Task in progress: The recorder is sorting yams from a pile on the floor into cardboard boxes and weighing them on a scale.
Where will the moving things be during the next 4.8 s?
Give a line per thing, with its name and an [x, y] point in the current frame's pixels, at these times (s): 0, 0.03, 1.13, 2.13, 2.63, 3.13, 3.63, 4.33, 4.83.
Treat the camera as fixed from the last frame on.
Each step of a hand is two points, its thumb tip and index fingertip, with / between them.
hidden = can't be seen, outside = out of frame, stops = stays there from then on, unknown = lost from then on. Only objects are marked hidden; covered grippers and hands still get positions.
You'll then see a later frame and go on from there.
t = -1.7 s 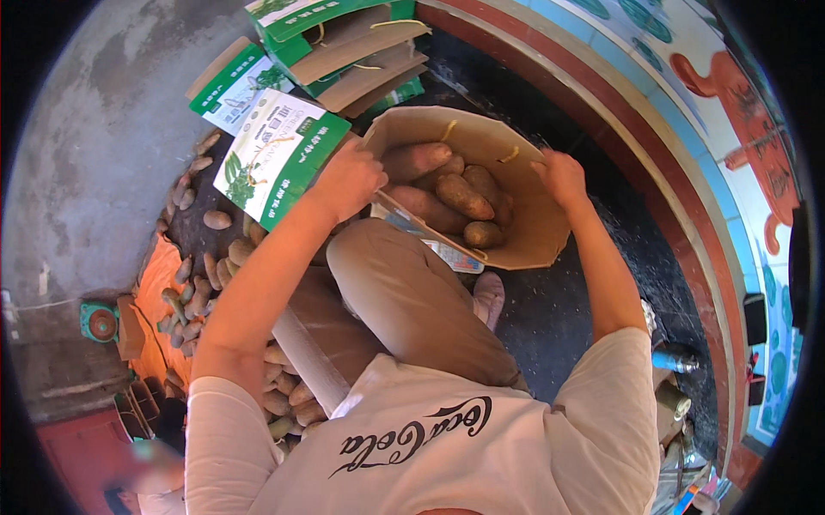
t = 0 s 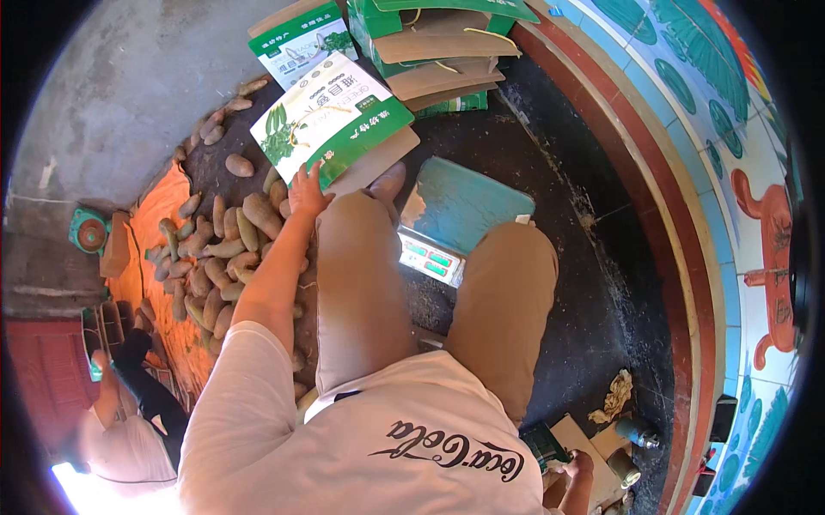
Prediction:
green and white cardboard box with yellow handles: [333, 125] [332, 126] [268, 154] [487, 190] [477, 198] [476, 187] [457, 186] [465, 184] [466, 184]
left hand: [333, 194]/[320, 164] [334, 197]/[321, 164] [161, 168]/[158, 163] [425, 120]/[425, 113] [429, 130]/[428, 121] [317, 133]/[311, 115] [313, 311]/[308, 307] [286, 328]/[276, 310] [275, 322]/[275, 315]
right hand: [561, 468]/[575, 452] [559, 469]/[576, 451] [609, 267]/[611, 247] [612, 194]/[600, 184] [568, 230]/[570, 220] [583, 215]/[592, 207] [502, 257]/[501, 231] [511, 233]/[508, 226] [511, 231]/[504, 218]

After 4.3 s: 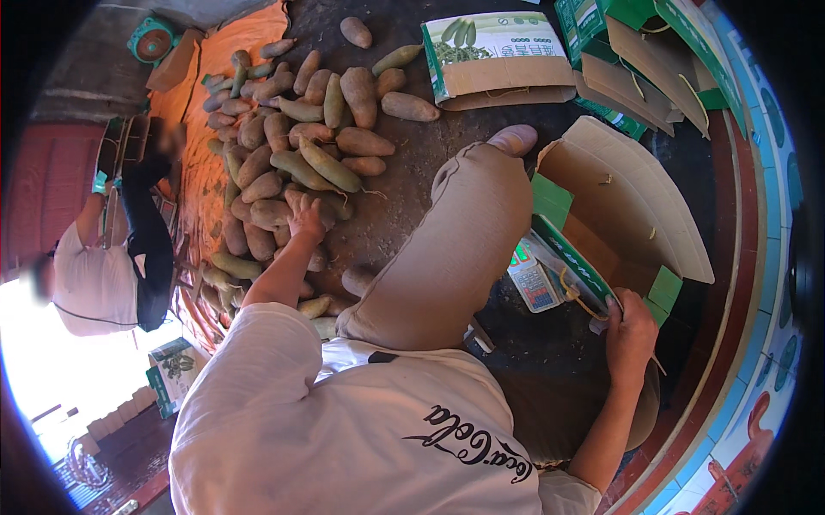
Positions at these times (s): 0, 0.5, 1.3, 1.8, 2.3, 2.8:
green and white cardboard box with yellow handles: [612, 229] [611, 228] [612, 226] [646, 229] [634, 240] [629, 237]
large brown yam: [313, 212] [315, 219] [351, 202] [468, 68] [654, 201] hidden
left hand: [321, 225]/[320, 200] [311, 210]/[314, 202] [357, 217]/[339, 213] [461, 92]/[433, 67] [630, 211]/[609, 160] [604, 241]/[607, 221]
right hand: [617, 305]/[620, 298] [618, 304]/[623, 290] [618, 301]/[622, 293] [645, 277]/[647, 275] [615, 285]/[616, 284] [622, 284]/[621, 280]

